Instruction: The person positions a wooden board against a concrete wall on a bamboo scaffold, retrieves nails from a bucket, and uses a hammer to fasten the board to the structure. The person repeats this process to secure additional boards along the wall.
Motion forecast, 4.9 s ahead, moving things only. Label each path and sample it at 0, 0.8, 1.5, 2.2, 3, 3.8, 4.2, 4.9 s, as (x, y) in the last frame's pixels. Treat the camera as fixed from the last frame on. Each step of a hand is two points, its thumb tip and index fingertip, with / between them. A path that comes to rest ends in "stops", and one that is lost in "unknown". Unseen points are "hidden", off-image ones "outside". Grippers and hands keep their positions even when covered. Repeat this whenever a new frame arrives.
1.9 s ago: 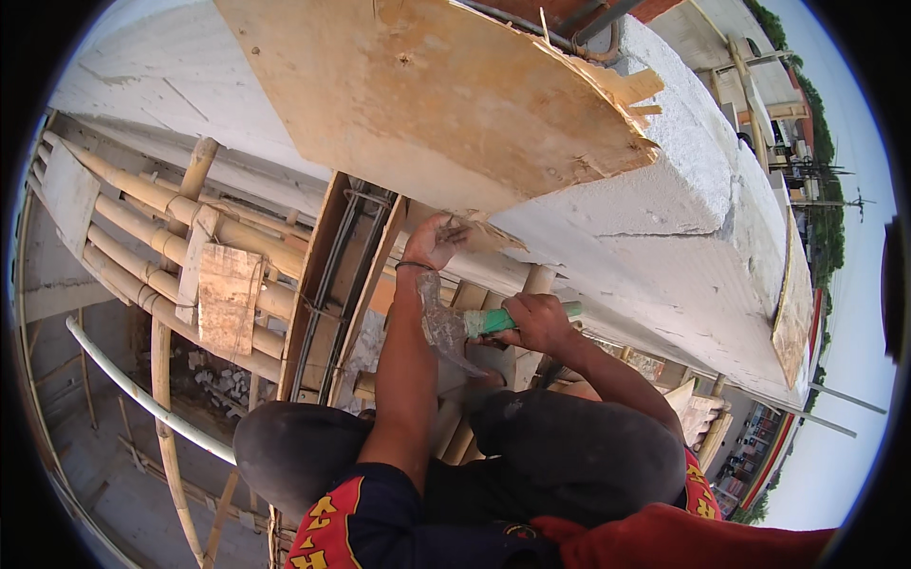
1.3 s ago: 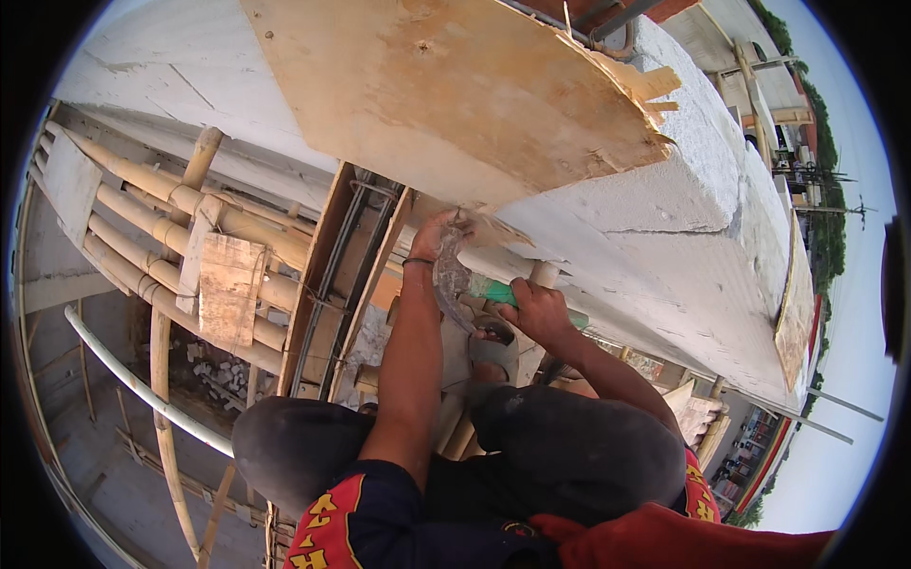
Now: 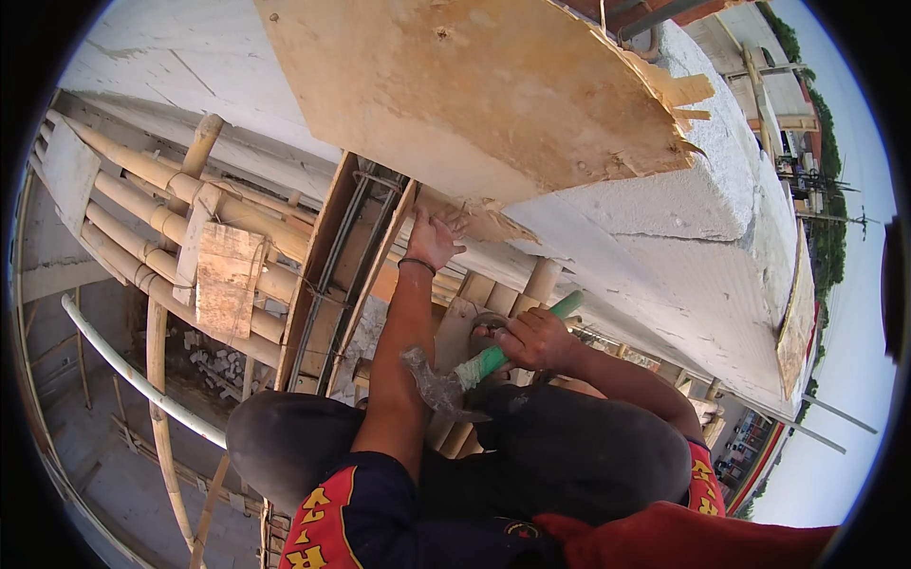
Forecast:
claw hammer with green handle: (480, 367) (492, 321) (495, 322) (499, 286) (504, 266) (480, 362) (462, 345) (481, 354)
left hand: (415, 203)/(452, 208) (415, 201)/(453, 205) (410, 202)/(450, 209) (411, 200)/(449, 206) (409, 197)/(454, 202) (442, 215)/(447, 231) (459, 244)/(448, 249) (409, 225)/(405, 237)
right hand: (497, 347)/(505, 322) (497, 326)/(518, 302) (496, 318)/(512, 298) (494, 291)/(516, 275) (503, 285)/(525, 272) (462, 400)/(465, 392) (464, 378)/(467, 367) (562, 402)/(566, 402)

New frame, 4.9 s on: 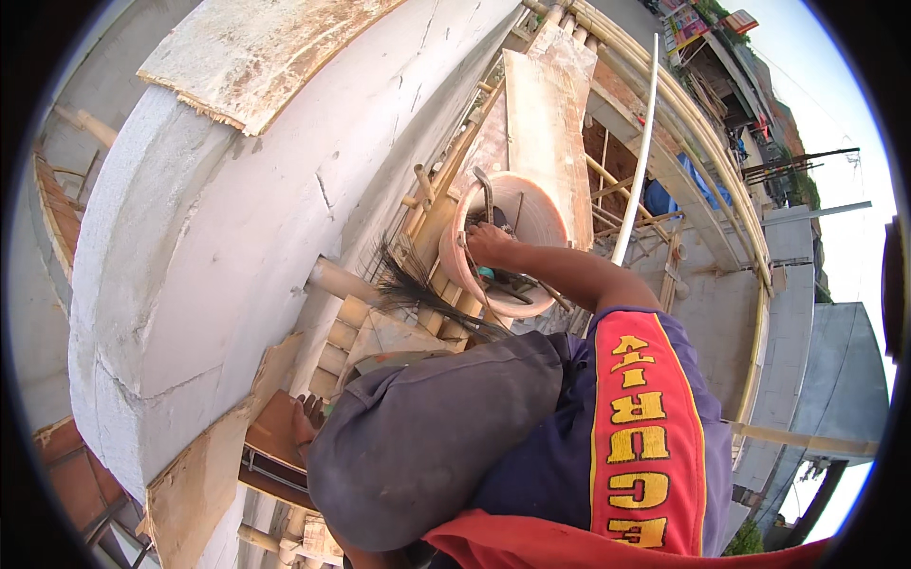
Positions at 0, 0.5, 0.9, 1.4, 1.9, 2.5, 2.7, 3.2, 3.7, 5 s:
claw hammer with green handle: (357, 429) (350, 441) (350, 441) (350, 441) (391, 422) (312, 443) (303, 431) (290, 422) (296, 441) (308, 430)
thin metal nail: hidden hidden hidden (283, 407) (289, 401) (281, 385) (276, 389) (284, 385) (291, 386) (275, 392)
left hand: (292, 401)/(305, 395) (294, 404)/(302, 398) (291, 388)/(301, 389) (306, 381)/(314, 373) (305, 390)/(312, 388) (301, 374)/(303, 382) (294, 376)/(300, 383) (302, 372)/(305, 378) (303, 371)/(304, 376) (281, 380)/(282, 383)
right hand: (473, 255)/(475, 248) (472, 248)/(468, 238) (486, 192)/(490, 187) (299, 366)/(292, 362) (381, 394)/(376, 391) (342, 389)/(329, 379) (339, 387)/(322, 371) (322, 378)/(313, 373) (323, 394)/(321, 388) (332, 385)/(325, 376)

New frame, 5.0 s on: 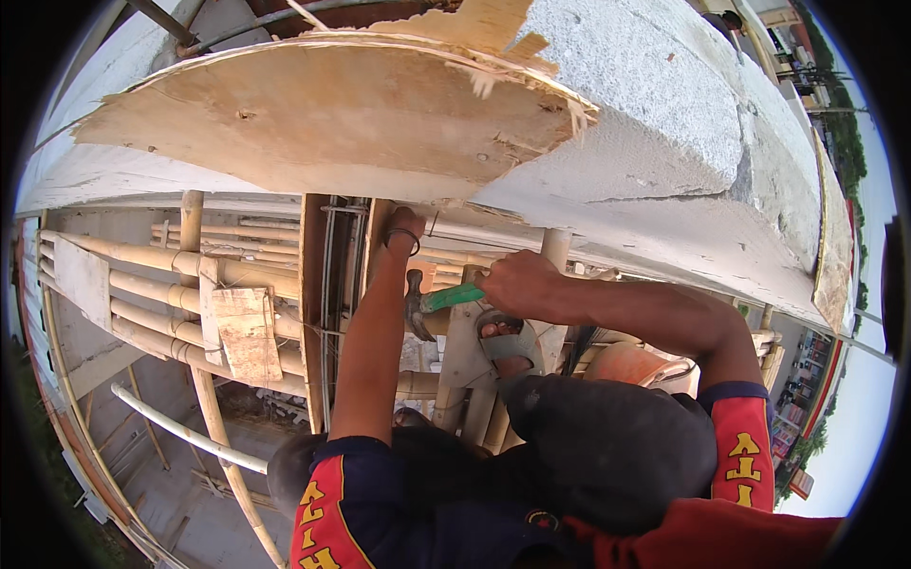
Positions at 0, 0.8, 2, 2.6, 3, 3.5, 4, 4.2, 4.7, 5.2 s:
claw hammer with green handle: (457, 296) (464, 257) (473, 281) (501, 245) (522, 252) (531, 256) (523, 245) (528, 243) (518, 242) (515, 245)
left hand: (425, 213)/(416, 213) (402, 210)/(405, 204) (439, 200)/(435, 197) (428, 208)/(433, 199) (414, 213)/(420, 208) (421, 234)/(424, 235) (416, 219)/(415, 212) (429, 211)/(421, 201) (428, 216)/(418, 205) (423, 211)/(423, 208)
right hand: (497, 299)/(499, 287) (496, 275)/(504, 275) (532, 281)/(520, 258) (533, 256)/(540, 245) (540, 262)/(550, 265) (537, 260)/(540, 267) (531, 247)/(533, 256) (528, 245)/(530, 251) stops

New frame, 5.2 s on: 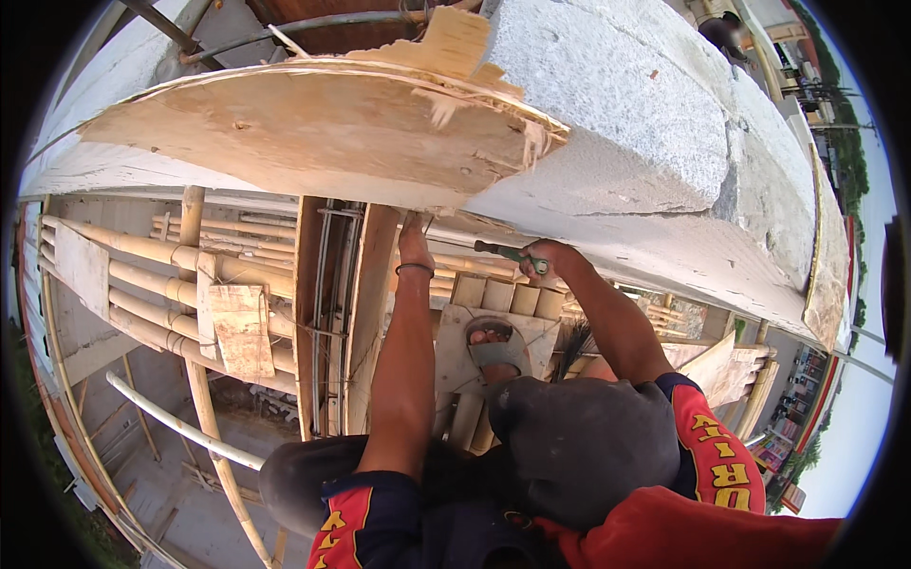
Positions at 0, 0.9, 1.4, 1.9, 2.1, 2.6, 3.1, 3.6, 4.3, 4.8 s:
claw hammer with green handle: (510, 253) (473, 303) (444, 309) (444, 275) (436, 277) (438, 317) (454, 248) (451, 257) (455, 252) (501, 296)
left hand: (419, 216)/(420, 213) (407, 206)/(413, 203) (406, 198)/(412, 196) (407, 201)/(412, 200) (408, 202)/(412, 202) (412, 206)/(414, 206) (414, 205)/(417, 207) (414, 205)/(416, 207) (412, 209)/(413, 212) (384, 262)/(383, 249)
right hand: (519, 253)/(519, 260) (524, 311)/(523, 297) (495, 294)/(479, 275) (492, 274)/(475, 253) (483, 283)/(465, 261) (487, 290)/(470, 273) (492, 272)/(486, 255) (488, 272)/(482, 254) (489, 264)/(485, 251) (544, 322)/(554, 305)

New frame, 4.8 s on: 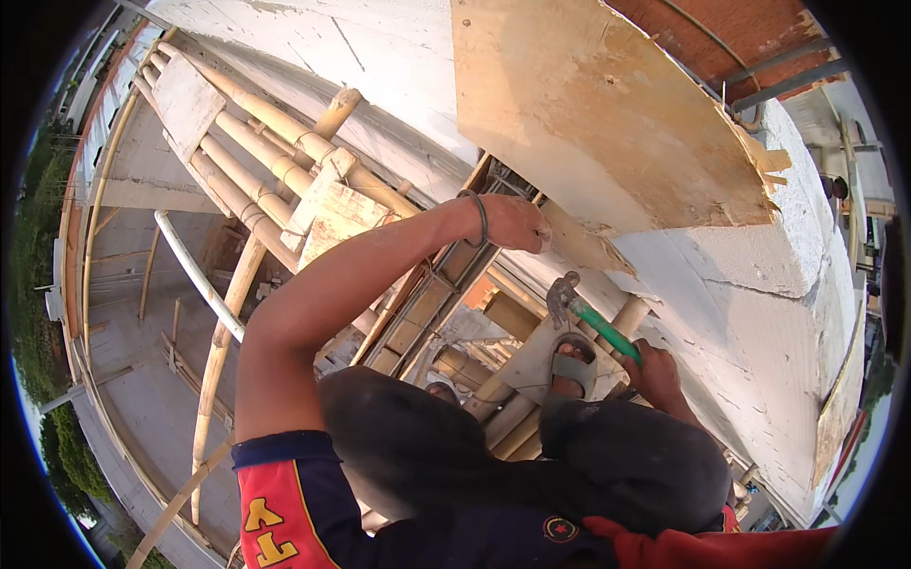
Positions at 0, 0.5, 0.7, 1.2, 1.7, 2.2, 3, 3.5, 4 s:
claw hammer with green handle: (598, 324) (622, 380) (624, 374) (617, 372) (625, 380) (633, 389) (615, 420) (607, 428) (461, 564)
small rectangular plywood board: (344, 223) (349, 233) (349, 230) (330, 225) (267, 221) (274, 405) (100, 204) hidden outside
left hand: (534, 245)/(530, 236) (330, 249)/(301, 255) (342, 257)/(304, 261) (293, 258)/(291, 251) (237, 278)/(231, 274) (225, 454)/(225, 452) unknown
right hand: (624, 361)/(635, 351) (643, 429)/(654, 424) (646, 430)/(657, 426) (635, 410)/(646, 406) (631, 408)/(643, 403) (635, 434)/(647, 430) (621, 461)/(624, 470) (610, 458)/(605, 466) outside

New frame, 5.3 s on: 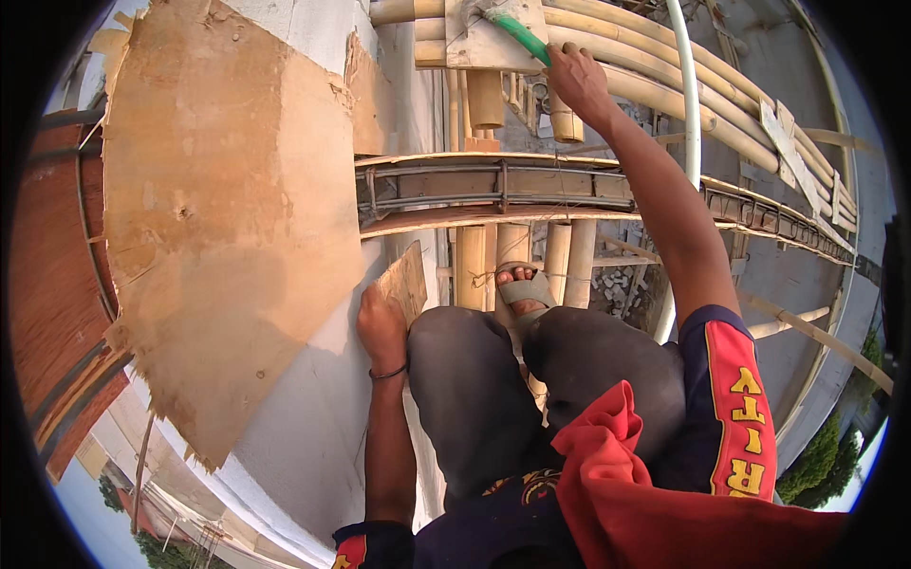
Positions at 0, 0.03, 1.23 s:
claw hammer with green handle: (518, 33) (519, 35) (565, 77)
small rectangular plywood board: (400, 283) (400, 281) (387, 259)
left hand: (388, 300)/(375, 286) (387, 297)/(375, 284) (382, 268)/(365, 259)
right hand: (552, 65)/(551, 44) (545, 67)/(545, 46) (387, 252)/(403, 240)

